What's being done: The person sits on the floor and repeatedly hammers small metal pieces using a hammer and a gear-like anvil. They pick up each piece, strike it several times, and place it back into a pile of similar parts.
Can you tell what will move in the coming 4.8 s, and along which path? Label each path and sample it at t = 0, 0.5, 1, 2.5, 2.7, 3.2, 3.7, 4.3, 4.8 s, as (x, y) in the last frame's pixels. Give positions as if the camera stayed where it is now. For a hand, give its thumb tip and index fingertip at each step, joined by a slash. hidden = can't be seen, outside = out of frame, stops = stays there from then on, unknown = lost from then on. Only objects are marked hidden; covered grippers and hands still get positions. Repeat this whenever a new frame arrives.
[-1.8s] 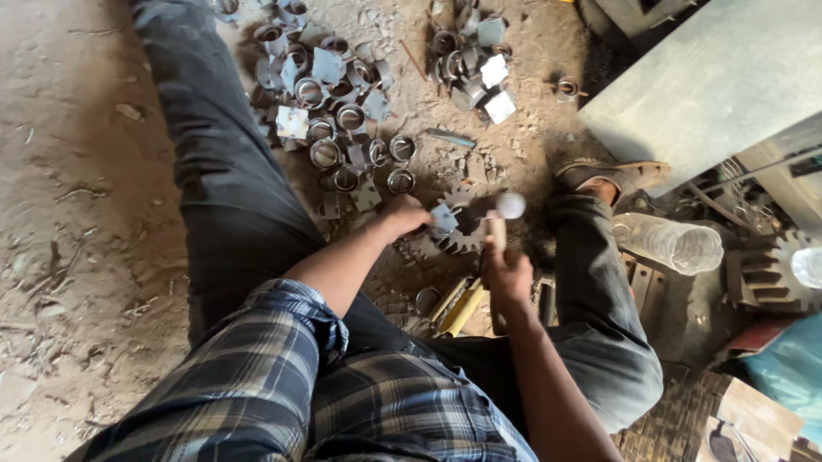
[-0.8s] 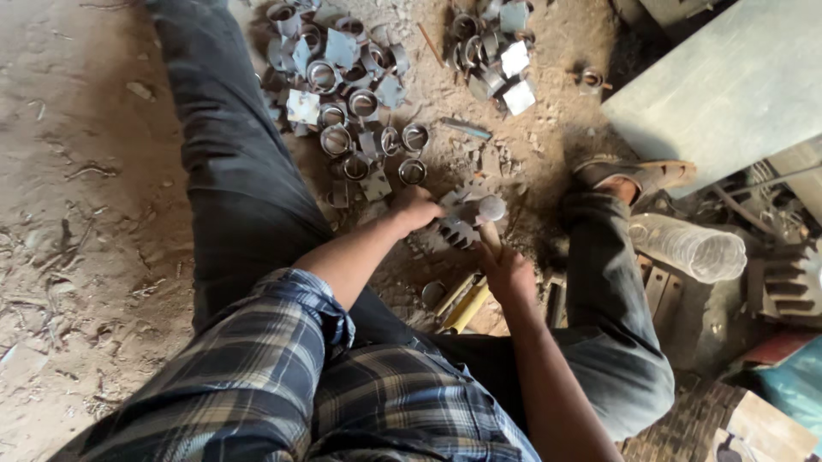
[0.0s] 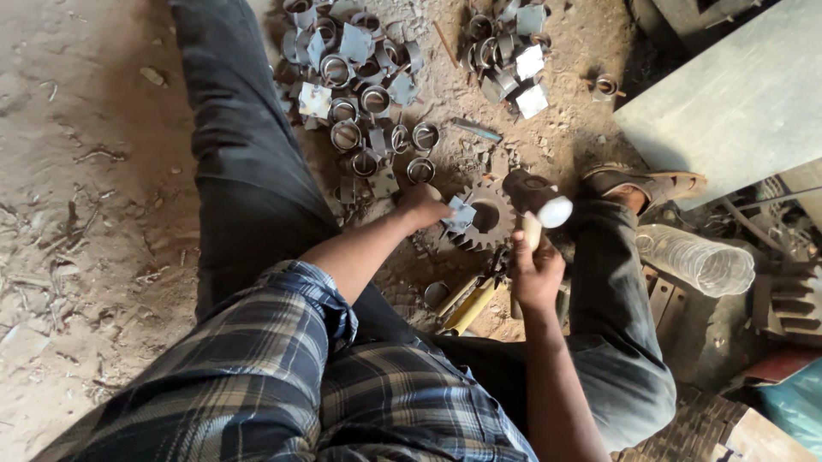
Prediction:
wooden-handled hammer: (532, 225) (521, 218) (483, 218) (502, 214) (539, 215) (515, 222) (498, 222) (513, 226) (519, 219)
left hand: (452, 212)/(432, 197) (449, 210)/(439, 209) (445, 209)/(443, 205) (448, 211)/(436, 198) (448, 210)/(432, 179) (444, 211)/(432, 179) (451, 204)/(438, 185) (448, 206)/(438, 197) (447, 212)/(440, 195)
right hand: (520, 232)/(514, 244) (514, 230)/(507, 251) (474, 233)/(488, 244) (505, 227)/(503, 240) (534, 224)/(518, 242) (507, 228)/(505, 251) (492, 231)/(487, 256) (505, 231)/(499, 240) (509, 228)/(506, 249)

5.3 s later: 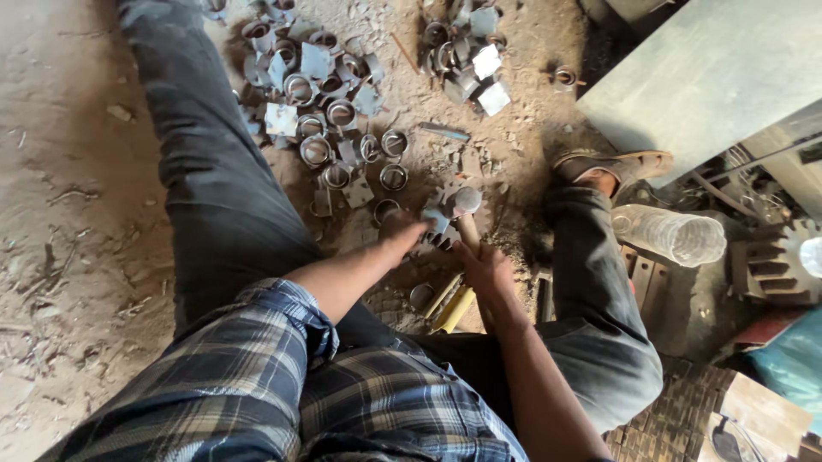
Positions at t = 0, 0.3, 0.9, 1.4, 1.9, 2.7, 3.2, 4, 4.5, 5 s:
wooden-handled hammer: (467, 227) (477, 219) (479, 226) (468, 231) (478, 220) (497, 221) (465, 231) (490, 232) (504, 224) (464, 229)
left hand: (434, 223)/(420, 231) (435, 217)/(417, 206) (432, 216)/(423, 211) (433, 216)/(426, 206) (428, 214)/(419, 208) (426, 217)/(423, 216) (424, 214)/(422, 204) (429, 219)/(422, 225) stops
right hand: (458, 245)/(466, 258) (471, 236)/(468, 253) (477, 233)/(472, 254) (459, 240)/(472, 256) (476, 234)/(471, 245) (493, 231)/(486, 249) (461, 241)/(470, 261) (483, 230)/(472, 232) (500, 232)/(489, 247) (459, 241)/(460, 258)

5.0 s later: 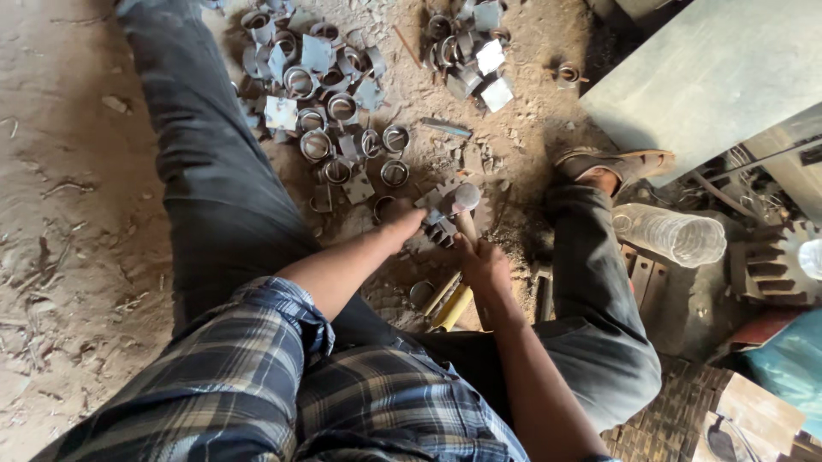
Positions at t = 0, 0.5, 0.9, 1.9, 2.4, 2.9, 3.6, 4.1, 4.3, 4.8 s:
wooden-handled hammer: (465, 225) (511, 221) (478, 222) (468, 227) (479, 238) (474, 241) (467, 240) (463, 231) (472, 230) (527, 218)
metal ring with square plate: (432, 208) (433, 209) (433, 208) (422, 200) (451, 110) hidden hidden hidden hidden hidden
metal ring with square plate: (394, 139) (394, 139) (394, 139) (394, 139) (394, 139) (394, 139) (392, 145) (419, 159) (431, 192) (430, 204)
left hand: (426, 210)/(425, 216) (430, 211)/(422, 216) (430, 214)/(421, 217) (418, 197)/(416, 198) (440, 108)/(435, 117) (392, 166)/(391, 148) (384, 150)/(385, 147) (409, 143)/(409, 150) (434, 190)/(425, 183) (424, 202)/(421, 202)
right hand: (459, 236)/(460, 254) (503, 229)/(493, 244) (475, 238)/(473, 255) (467, 240)/(466, 257) (468, 254)/(462, 270) (463, 258)/(465, 240) (456, 262)/(459, 274) (452, 254)/(461, 260) (464, 247)/(460, 260) (510, 218)/(501, 228)

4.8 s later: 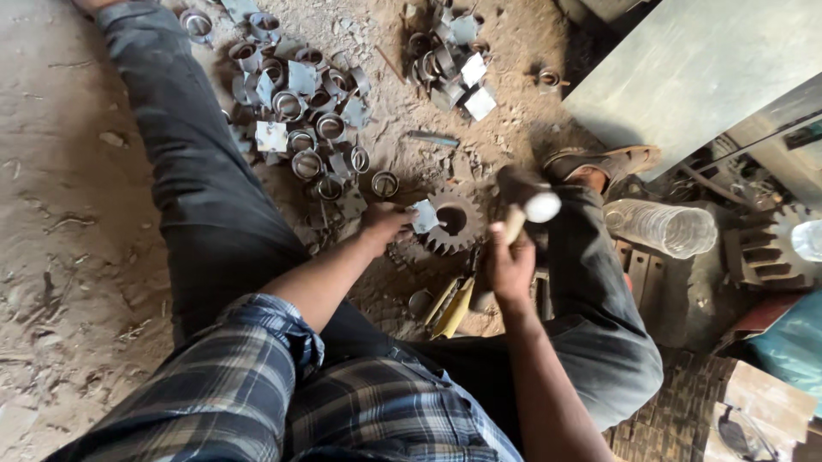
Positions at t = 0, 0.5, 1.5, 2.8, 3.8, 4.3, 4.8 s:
wooden-handled hammer: (514, 223) (501, 223) (465, 231) (455, 234) (474, 230) (478, 230) (468, 229)
left hand: (417, 214)/(415, 214) (420, 221)/(411, 208) (422, 222)/(407, 212) (419, 225)/(412, 219) (423, 223)/(417, 232) stops
right hand: (497, 224)/(490, 234) (490, 224)/(484, 234) (457, 242)/(462, 266) (454, 250)/(451, 243) (463, 235)/(461, 250) (470, 238)/(468, 262) (462, 238)/(464, 268)

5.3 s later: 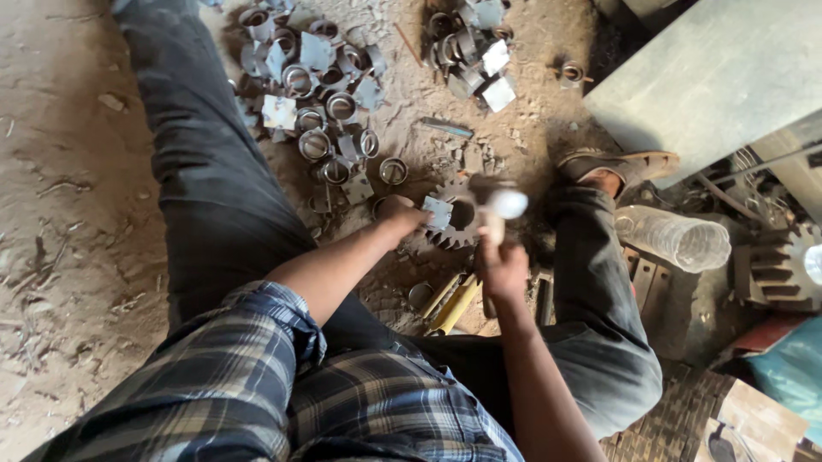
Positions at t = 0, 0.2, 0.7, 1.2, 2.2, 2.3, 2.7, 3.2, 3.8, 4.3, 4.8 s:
wooden-handled hammer: (493, 225) (476, 221) (469, 224) (479, 221) (470, 227) (474, 229) (489, 222) (466, 223) (461, 231) (469, 221) (470, 224)
left hand: (430, 215)/(421, 219) (426, 216)/(417, 221) (426, 216)/(419, 216) (429, 221)/(416, 211) (430, 219)/(415, 190) (427, 219)/(402, 185) (421, 216)/(400, 209) (421, 215)/(411, 204) (418, 211)/(414, 199) (423, 210)/(413, 204) (425, 212)/(417, 207)
right hand: (483, 228)/(477, 242) (476, 234)/(474, 250) (464, 235)/(464, 260) (477, 233)/(475, 250) (471, 238)/(469, 262) (472, 236)/(466, 265) (490, 233)/(483, 257) (461, 238)/(465, 252) (453, 243)/(457, 260) (467, 235)/(462, 251) (468, 235)/(464, 249)

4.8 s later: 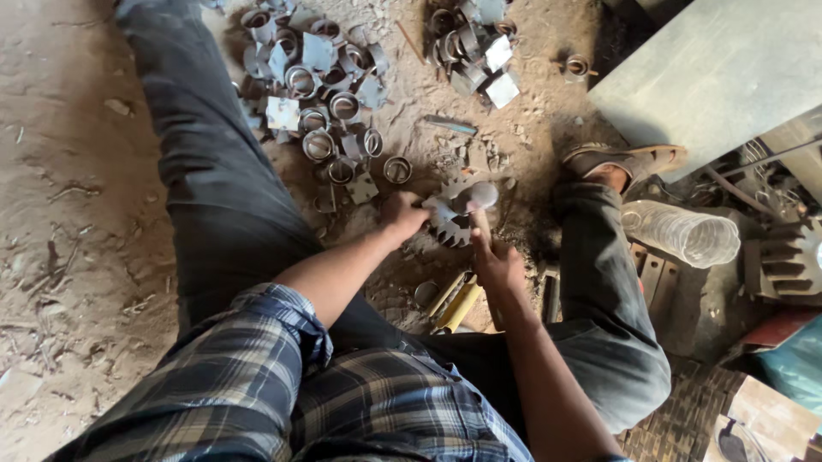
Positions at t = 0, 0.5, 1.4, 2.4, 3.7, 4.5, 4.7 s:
wooden-handled hammer: (479, 222) (480, 222) (482, 210) (468, 235) (483, 219) (500, 221) (499, 221)
metal ring with square plate: (398, 169) (398, 169) (398, 169) hidden (433, 167) (430, 201) (432, 201)
left hand: (434, 210)/(426, 205) (431, 213)/(425, 203) (428, 205)/(423, 205) (428, 145)/(428, 133) (428, 168)/(430, 157) (434, 201)/(429, 196) (428, 205)/(426, 191)
right hand: (477, 233)/(474, 247) (471, 233)/(471, 258) (477, 222)/(473, 250) (458, 251)/(462, 263) (477, 228)/(471, 250) (490, 231)/(489, 255) (487, 231)/(487, 256)

